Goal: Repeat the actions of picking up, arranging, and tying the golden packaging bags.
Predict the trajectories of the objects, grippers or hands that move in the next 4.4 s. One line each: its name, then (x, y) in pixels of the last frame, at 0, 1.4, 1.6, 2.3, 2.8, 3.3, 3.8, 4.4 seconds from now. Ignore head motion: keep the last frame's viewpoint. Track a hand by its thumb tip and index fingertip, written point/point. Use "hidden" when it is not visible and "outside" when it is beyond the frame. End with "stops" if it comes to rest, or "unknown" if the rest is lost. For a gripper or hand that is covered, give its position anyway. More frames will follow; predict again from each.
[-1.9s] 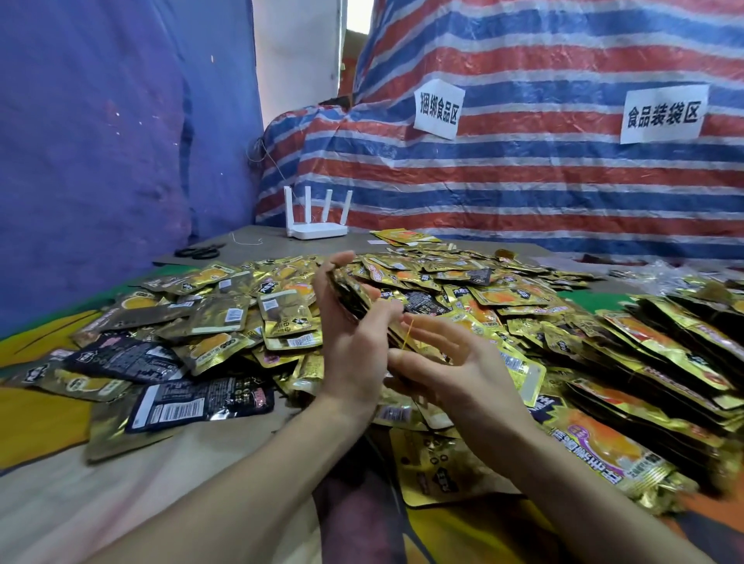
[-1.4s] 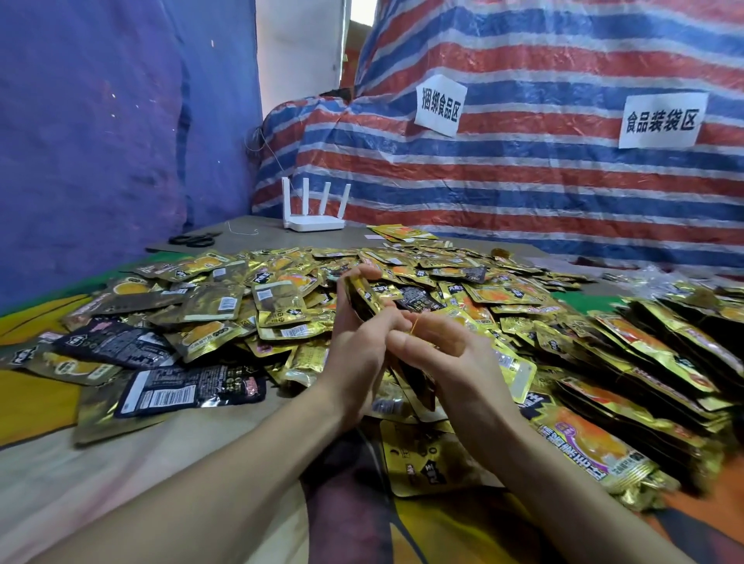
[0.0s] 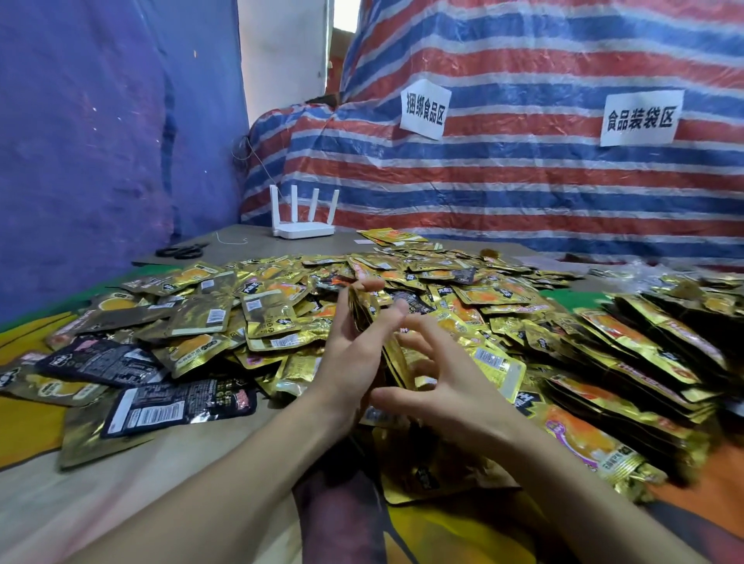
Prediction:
bundle of golden snack pouches: (381, 343) (553, 360) (587, 353) (527, 355) (528, 351) (530, 344) stops
bundle of golden snack pouches: hidden hidden hidden hidden hidden (432, 400) (423, 387) (397, 368)
left hand: (410, 306)/(396, 287) (487, 392)/(490, 364) (522, 381)/(526, 349) (451, 345)/(457, 331) (367, 359)/(345, 284) (324, 390)/(314, 325) (361, 370)/(331, 322) (333, 347)/(321, 318)
right hand: (371, 395)/(379, 316) (526, 354)/(566, 339) (536, 355)/(572, 343) (494, 313)/(510, 321) (393, 361)/(425, 294) (390, 382)/(418, 367) (383, 403)/(436, 391) (414, 392)/(434, 388)

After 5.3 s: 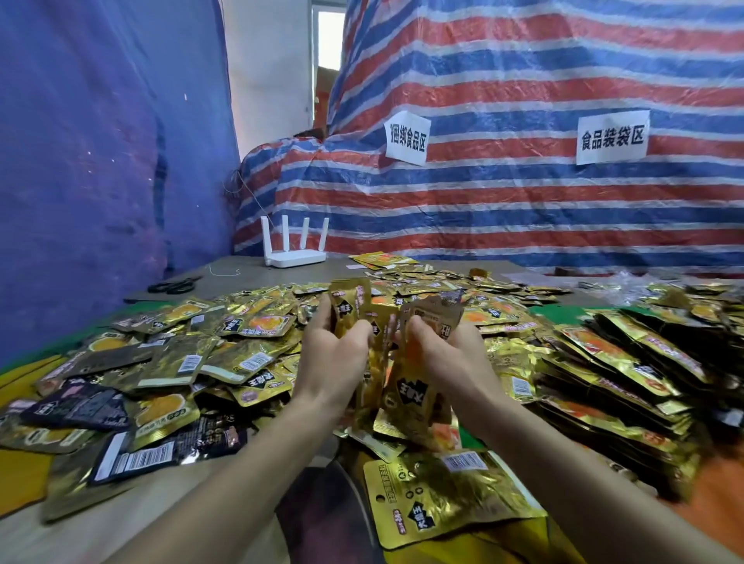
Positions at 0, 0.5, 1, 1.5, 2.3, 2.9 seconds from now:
left hand: (364, 325)/(360, 300) (394, 380)/(398, 330) (402, 391)/(392, 352) (413, 414)/(392, 315) (419, 385)/(401, 337) (424, 381)/(413, 346)
right hand: (411, 317)/(401, 339) (385, 327)/(373, 332) (359, 352)/(356, 341) (364, 350)/(372, 317) (376, 326)/(364, 311) (403, 341)/(382, 329)

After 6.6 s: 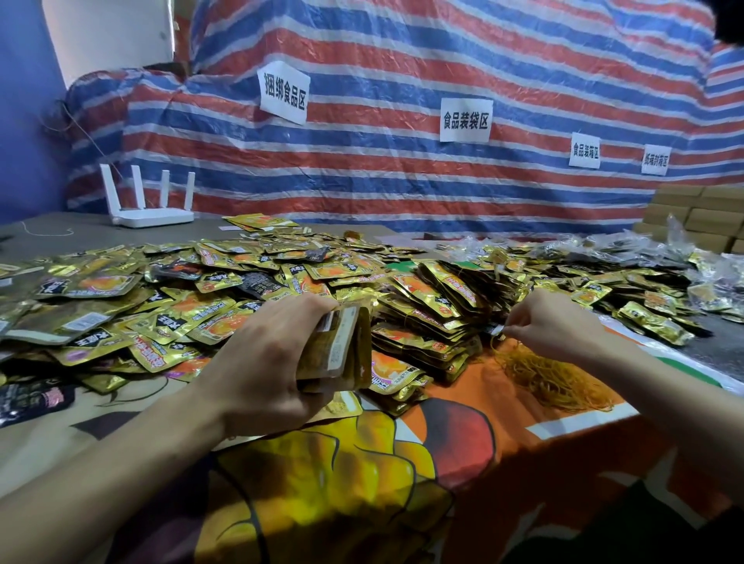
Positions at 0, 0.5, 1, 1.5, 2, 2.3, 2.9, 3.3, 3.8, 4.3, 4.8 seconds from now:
bundle of golden snack pouches: hidden (273, 322) (215, 325) (196, 337) (208, 343) (202, 342) (195, 341) (193, 341) (190, 333) (185, 331) (196, 343)
thin yellow rubber band: (496, 338) (407, 313) (256, 305) (245, 319) (257, 319) (250, 318) (264, 325) (248, 322) (230, 311) (235, 321) (235, 309)
right hand: (503, 322)/(505, 328) (405, 303)/(406, 311) (260, 303)/(261, 298) (255, 316)/(251, 329) (270, 311)/(268, 319) (256, 326)/(257, 328) (260, 332)/(253, 322) (262, 320)/(254, 309) (238, 311)/(245, 297) (243, 332)/(243, 342) (255, 298)/(245, 264)

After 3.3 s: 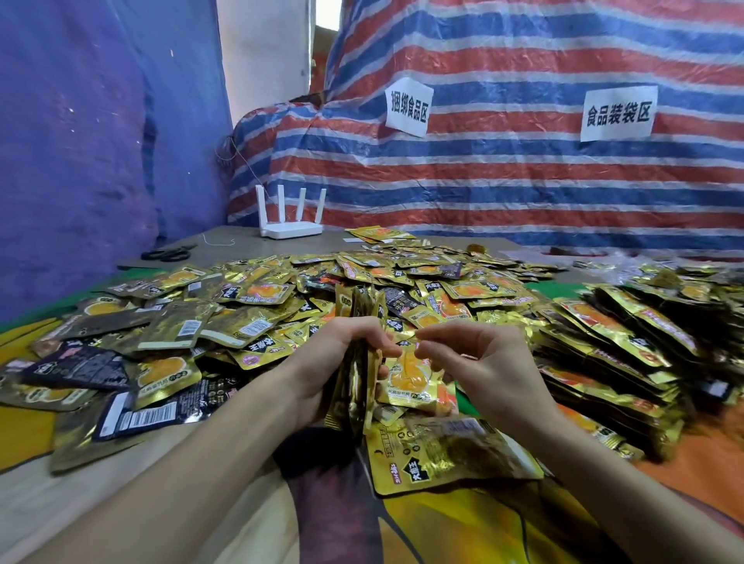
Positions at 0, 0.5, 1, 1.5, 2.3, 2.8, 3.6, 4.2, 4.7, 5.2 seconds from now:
bundle of golden snack pouches: (355, 363) (353, 355) (350, 353) (362, 368) (378, 333) (379, 332) (469, 323) (543, 417) (524, 390) (561, 388)
thin yellow rubber band: (408, 348) (389, 334) (396, 346) (401, 334) (385, 329) (368, 331) hidden hidden hidden hidden
left hand: (396, 351)/(403, 347) (385, 338)/(396, 334) (374, 332)/(399, 325) (391, 354)/(411, 353) (374, 291)/(405, 317) (376, 296)/(404, 317) (435, 290)/(454, 322) (390, 403)/(398, 406) (382, 403)/(384, 408) (373, 402)/(388, 392)
right hand: (421, 347)/(415, 335) (395, 333)/(402, 320) (403, 359)/(400, 368) (424, 325)/(410, 285) (356, 374)/(372, 320) (376, 366)/(382, 327) (461, 367)/(476, 309) (535, 400)/(558, 376) (489, 377)/(526, 329) (395, 405)/(387, 397)

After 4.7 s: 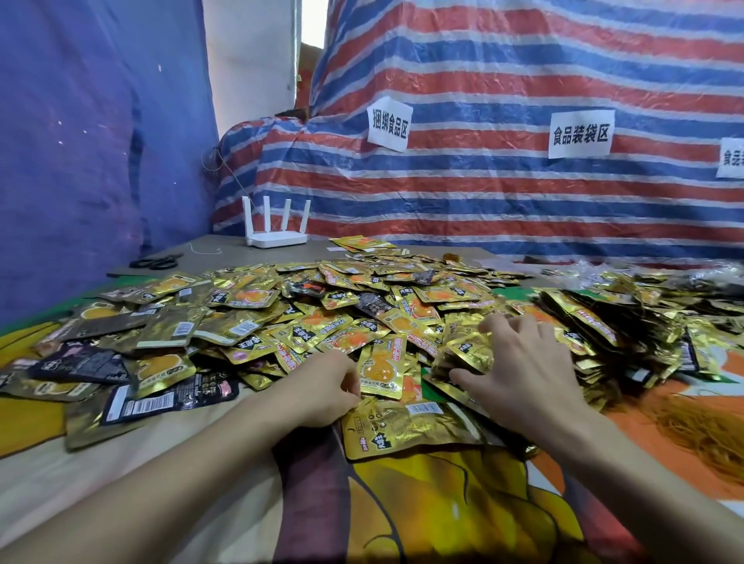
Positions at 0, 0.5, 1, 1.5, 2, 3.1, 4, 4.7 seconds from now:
bundle of golden snack pouches: (477, 378) (505, 374) stops
bundle of golden snack pouches: hidden hidden (355, 347) (355, 352) (365, 346) (356, 309) (342, 331) (342, 310)
left hand: (356, 392)/(358, 396) (348, 390)/(362, 382) (347, 350)/(331, 323) (345, 359)/(324, 341) (334, 325)/(339, 323) (325, 328)/(306, 317) (343, 355)/(366, 341) (343, 346)/(369, 316)
right hand: (446, 366)/(478, 326) (367, 391)/(360, 386) (373, 368)/(386, 370) (347, 362)/(383, 348) (364, 357)/(386, 350) (370, 283)/(387, 282) (354, 313)/(349, 295) (308, 316)/(318, 307)

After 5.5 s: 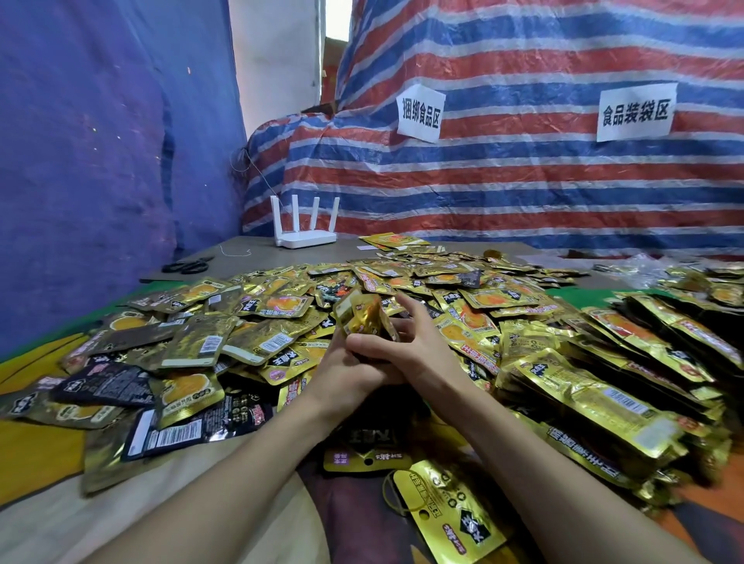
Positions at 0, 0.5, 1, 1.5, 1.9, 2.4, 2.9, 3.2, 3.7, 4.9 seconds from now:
bundle of golden snack pouches: (370, 331) (397, 326) (384, 335) (380, 337) (358, 343) (370, 345) (368, 348) (368, 366) (367, 376) (353, 369)
thin yellow rubber band: (401, 493) (401, 493) (401, 493) (401, 493) (401, 493) (394, 482) (408, 382) (396, 345) (404, 342) (385, 356)
left hand: (396, 379)/(405, 350) (416, 381)/(384, 281) (405, 394)/(369, 276) (402, 346)/(407, 279) (389, 338)/(378, 286) (390, 353)/(395, 290) (395, 354)/(399, 288) (393, 355)/(400, 286) (395, 365)/(410, 297) (384, 357)/(382, 348)
right hand: (349, 344)/(377, 297) (374, 336)/(373, 290) (353, 359)/(354, 320) (344, 356)/(355, 307) (416, 464)/(430, 459) (402, 480)/(430, 464) (406, 378)/(423, 398) (397, 345)/(397, 359) (404, 333)/(410, 339) (408, 359)/(392, 376)

